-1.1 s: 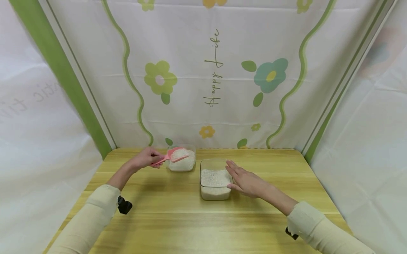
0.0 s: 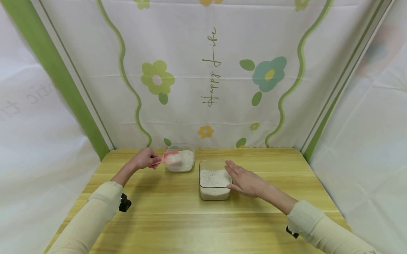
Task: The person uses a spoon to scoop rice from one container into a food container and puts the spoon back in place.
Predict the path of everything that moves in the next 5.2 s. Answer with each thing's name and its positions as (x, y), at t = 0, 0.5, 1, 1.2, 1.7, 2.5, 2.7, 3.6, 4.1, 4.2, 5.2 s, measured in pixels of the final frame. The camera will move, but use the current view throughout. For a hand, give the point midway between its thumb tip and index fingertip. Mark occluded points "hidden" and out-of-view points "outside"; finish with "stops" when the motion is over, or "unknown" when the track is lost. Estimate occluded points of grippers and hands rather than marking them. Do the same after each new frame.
pink plastic scoop: (168, 158) (169, 158) (172, 158) (172, 158) (168, 160) (169, 153) (175, 153) (209, 170) (214, 173) (214, 174) (210, 178)
left hand: (158, 164) (159, 164) (163, 163) (162, 164) (158, 163) (157, 155) (165, 155) (198, 166) (207, 169) (209, 171) (203, 176)

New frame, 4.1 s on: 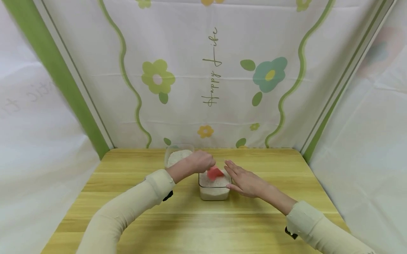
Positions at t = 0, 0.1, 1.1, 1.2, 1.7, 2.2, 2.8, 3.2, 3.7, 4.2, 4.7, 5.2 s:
pink plastic scoop: (214, 173) (214, 174) (209, 178) (209, 178) (208, 178) (207, 178) (203, 175) (192, 170) (176, 162) (164, 155) (162, 153) (161, 152)
left hand: (207, 169) (209, 170) (202, 176) (201, 177) (199, 180) (198, 181) (191, 182) (182, 178) (166, 172) (156, 164) stops

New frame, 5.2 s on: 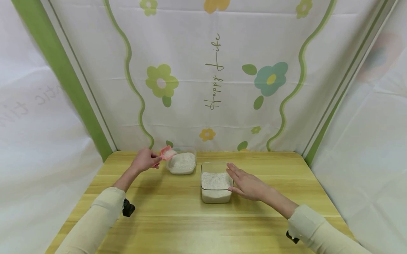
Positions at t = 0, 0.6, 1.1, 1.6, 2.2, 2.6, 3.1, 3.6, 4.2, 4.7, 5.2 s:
pink plastic scoop: (164, 155) (166, 153) (169, 151) (173, 153) (194, 162) (206, 170) (216, 180) (217, 182) (212, 180) (209, 180) (203, 172)
left hand: (159, 163) (161, 162) (161, 160) (166, 163) (185, 171) (195, 173) (211, 175) (214, 179) (206, 178) (198, 181) (192, 178)

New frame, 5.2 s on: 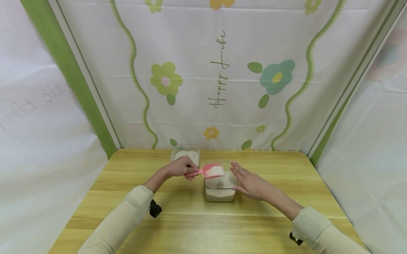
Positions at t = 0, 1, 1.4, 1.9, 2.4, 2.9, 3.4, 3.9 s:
pink plastic scoop: (207, 171) (177, 156) (167, 157) (166, 157) (167, 157) (170, 156) (174, 154) (189, 155)
left hand: (196, 176) (167, 165) (160, 166) (158, 166) (161, 165) (161, 164) (164, 161) (180, 164)

